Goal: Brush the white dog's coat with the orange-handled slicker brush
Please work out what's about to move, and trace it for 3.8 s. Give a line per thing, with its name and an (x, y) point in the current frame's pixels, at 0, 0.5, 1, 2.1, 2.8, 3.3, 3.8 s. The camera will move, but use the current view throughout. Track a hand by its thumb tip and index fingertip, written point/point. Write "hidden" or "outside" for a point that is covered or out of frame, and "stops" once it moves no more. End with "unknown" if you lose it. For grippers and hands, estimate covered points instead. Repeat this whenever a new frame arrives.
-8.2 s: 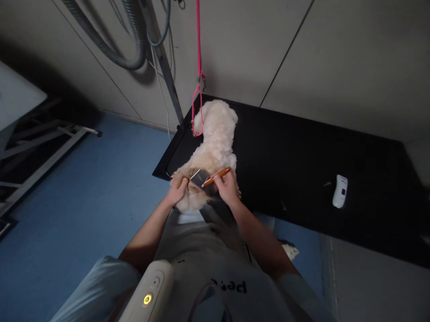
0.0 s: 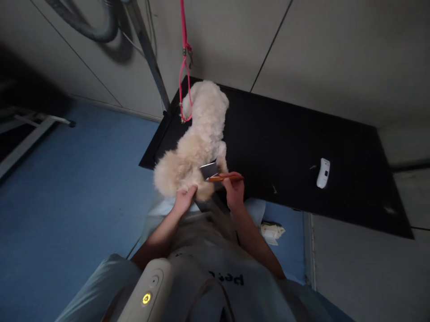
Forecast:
orange-handled slicker brush: (216, 176) (206, 156) (206, 148) hidden (197, 174) (233, 171) (266, 157)
left hand: (194, 186)/(192, 190) (163, 177)/(156, 186) (160, 185)/(157, 188) (170, 177)/(174, 184) (204, 207)/(201, 199) unknown
right hand: (222, 175)/(225, 175) (204, 162)/(208, 161) (204, 150)/(206, 150) unknown

